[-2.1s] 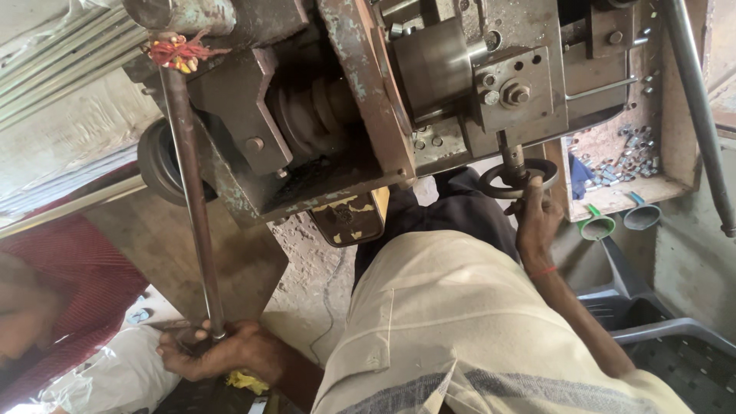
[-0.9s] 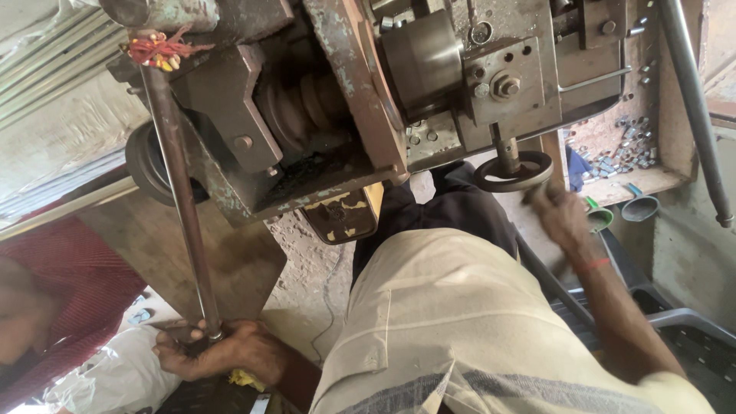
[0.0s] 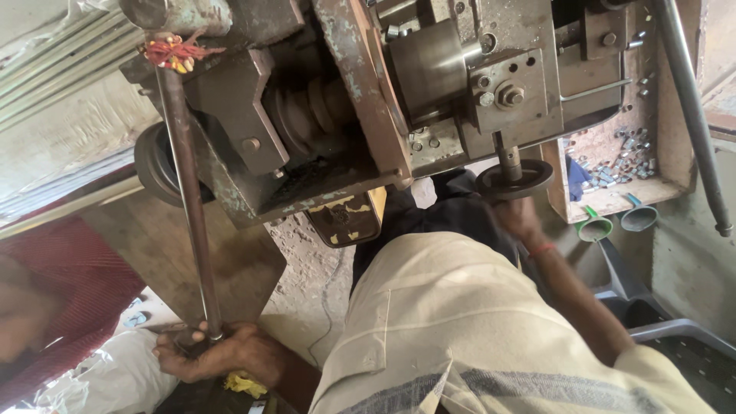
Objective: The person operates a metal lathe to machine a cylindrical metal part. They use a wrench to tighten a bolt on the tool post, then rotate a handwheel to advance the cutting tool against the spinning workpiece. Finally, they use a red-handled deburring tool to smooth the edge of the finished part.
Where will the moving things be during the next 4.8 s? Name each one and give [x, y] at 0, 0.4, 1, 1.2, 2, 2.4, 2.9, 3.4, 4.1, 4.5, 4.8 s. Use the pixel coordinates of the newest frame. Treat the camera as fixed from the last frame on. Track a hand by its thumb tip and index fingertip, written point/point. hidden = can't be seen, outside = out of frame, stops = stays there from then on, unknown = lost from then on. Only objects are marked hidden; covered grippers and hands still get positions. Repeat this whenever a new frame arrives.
long steel lathe lever: [191, 204] [193, 206] [194, 205] [192, 205] [190, 203] [190, 204] [201, 204] [200, 200] [182, 205] [172, 205] [178, 205]
black lathe handwheel: [515, 179] [515, 179] [518, 179] [516, 178] [512, 177] [509, 178] [508, 179] [510, 177] [509, 175] [503, 171] [503, 174]
left hand: [157, 351]/[169, 337] [161, 348]/[188, 349] [162, 347]/[191, 349] [161, 350]/[185, 349] [170, 354]/[173, 337] [151, 348]/[178, 347] [157, 352]/[163, 336] [158, 350]/[165, 333] [158, 357]/[166, 342] [160, 357]/[164, 340] [184, 351]/[190, 334]
right hand: [493, 188]/[494, 181] [543, 179]/[513, 199] [568, 173]/[539, 202] [483, 194]/[488, 195] [496, 183]/[495, 170] [517, 182]/[509, 175] [546, 177]/[515, 197] [565, 170]/[530, 197] [527, 173]/[522, 179] [516, 174]/[511, 171] [470, 194]/[459, 190]

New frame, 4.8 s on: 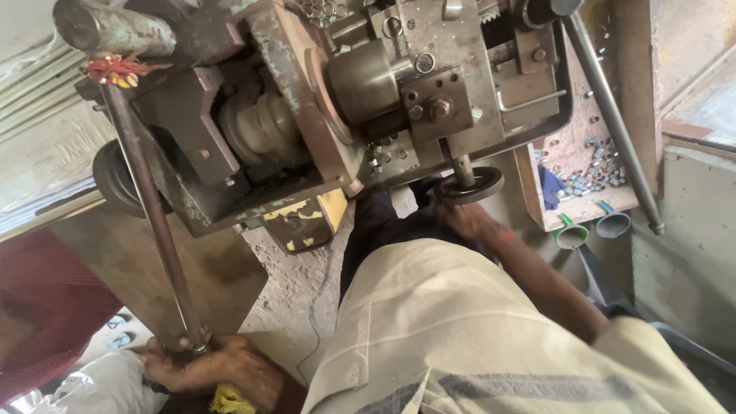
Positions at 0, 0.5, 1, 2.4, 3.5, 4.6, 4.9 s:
long steel lathe lever: [153, 215] [129, 203] [138, 204] [140, 192] [158, 182] stops
black lathe handwheel: [469, 186] [447, 179] stops
short shiny metal rod: hidden hidden hidden hidden outside [406, 35] [404, 24]
left hand: [148, 360]/[156, 343] [172, 313]/[181, 305] [183, 311]/[201, 298] [163, 293]/[192, 289] [183, 287]/[188, 278] stops
right hand: [440, 207]/[431, 203] [510, 147]/[508, 143] [488, 130]/[488, 118] [502, 82]/[529, 68] [469, 22]/outside [440, 44]/[432, 31] [435, 36]/[426, 26]

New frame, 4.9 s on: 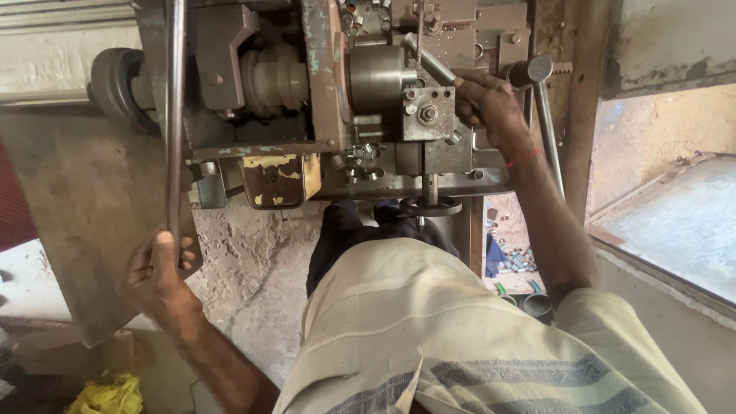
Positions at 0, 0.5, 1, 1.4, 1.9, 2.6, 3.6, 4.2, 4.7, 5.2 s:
long steel lathe lever: [175, 124] [174, 123] [179, 125] [181, 127] [179, 133] [139, 140] [155, 142] [146, 142] [137, 149] [134, 152]
short shiny metal rod: [437, 66] [434, 63] [437, 71] [443, 62] [441, 61] [492, 221] hidden hidden hidden hidden
left hand: [163, 233]/[164, 227] [164, 235]/[164, 229] [165, 236]/[165, 230] [167, 237]/[168, 233] [163, 239]/[167, 236] [94, 292]/[99, 283] [58, 301]/[91, 274] [113, 245]/[28, 281] [15, 279]/[43, 270] [14, 286]/[46, 271]
right hand: [461, 83]/[453, 74] [459, 74]/[446, 82] [460, 78]/[447, 84] [464, 75]/[457, 87] [466, 69]/[454, 83] [478, 233]/[475, 241] [408, 216]/[413, 208] [399, 220]/[398, 235] [438, 227]/[435, 224] [461, 228]/[459, 237]

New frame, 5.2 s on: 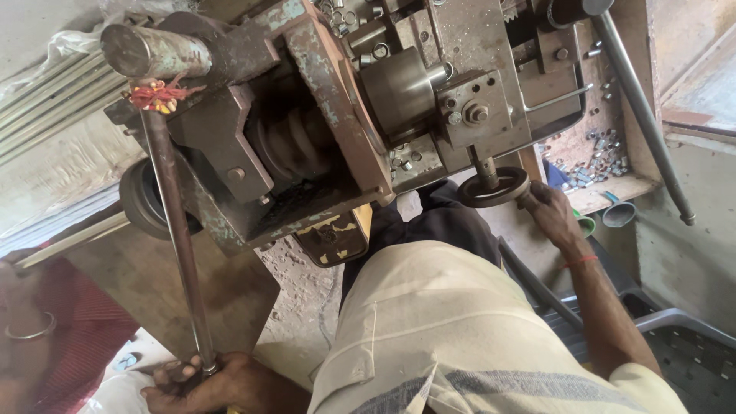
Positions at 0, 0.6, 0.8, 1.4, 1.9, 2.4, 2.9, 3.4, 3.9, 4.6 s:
left hand: [144, 398]/[162, 374] [144, 398]/[164, 375] [146, 396]/[170, 375] [145, 399]/[181, 380] [145, 399]/[175, 382] [138, 406]/[165, 383] [137, 404]/[159, 382] [169, 405]/[178, 385] [141, 413]/[162, 391] [135, 409]/[164, 391]
right hand: [519, 190]/[519, 198] [473, 216]/[472, 217] [502, 195]/[487, 213] [535, 189]/[497, 200] [547, 186]/[504, 196] [520, 186]/[499, 208] [515, 201]/[509, 216] [485, 195]/[481, 186] [460, 207]/[457, 197] [503, 189]/[484, 211]

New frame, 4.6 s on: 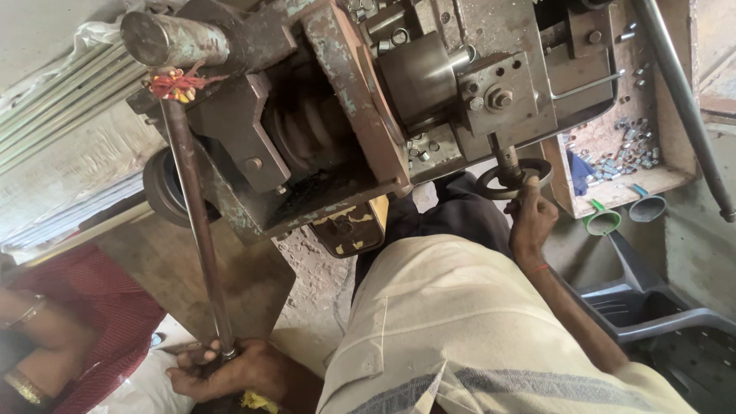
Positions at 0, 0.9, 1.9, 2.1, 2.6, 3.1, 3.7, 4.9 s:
left hand: [167, 377]/[193, 363] [168, 382]/[191, 362] [189, 369]/[201, 355] [163, 374]/[185, 358] stops
right hand: [532, 182]/[510, 204] [575, 168]/[537, 197] [516, 185]/[518, 171] [475, 201]/[474, 190] [492, 195]/[485, 203] [564, 179]/[527, 195] [576, 170]/[537, 194] [493, 206]/[488, 190]

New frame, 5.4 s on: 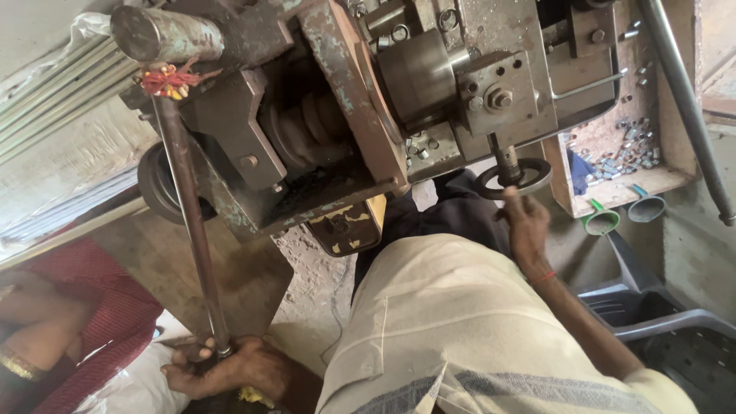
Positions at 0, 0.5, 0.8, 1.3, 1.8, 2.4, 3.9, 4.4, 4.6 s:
long steel lathe lever: [193, 223] [194, 224] [194, 227] [188, 225] [191, 228] [190, 226] [194, 226] [172, 235] [176, 230]
black lathe handwheel: [514, 178] [514, 181] [513, 182] [507, 185] [503, 181] [511, 182] [510, 188] [495, 177] [504, 179]
left hand: [164, 374]/[185, 359] [163, 371]/[183, 354] [164, 374]/[185, 360] [157, 373]/[177, 359] [177, 370]/[191, 353] [159, 374]/[181, 358] [160, 371]/[184, 358] [182, 383]/[192, 362] [188, 377]/[192, 354]
right hand: [512, 190]/[503, 207] [568, 178]/[532, 193] [574, 176]/[538, 205] [480, 193]/[486, 184] [498, 189]/[501, 180] [501, 186]/[501, 177] [483, 195]/[487, 189] [491, 186]/[495, 176] [493, 189]/[495, 177]

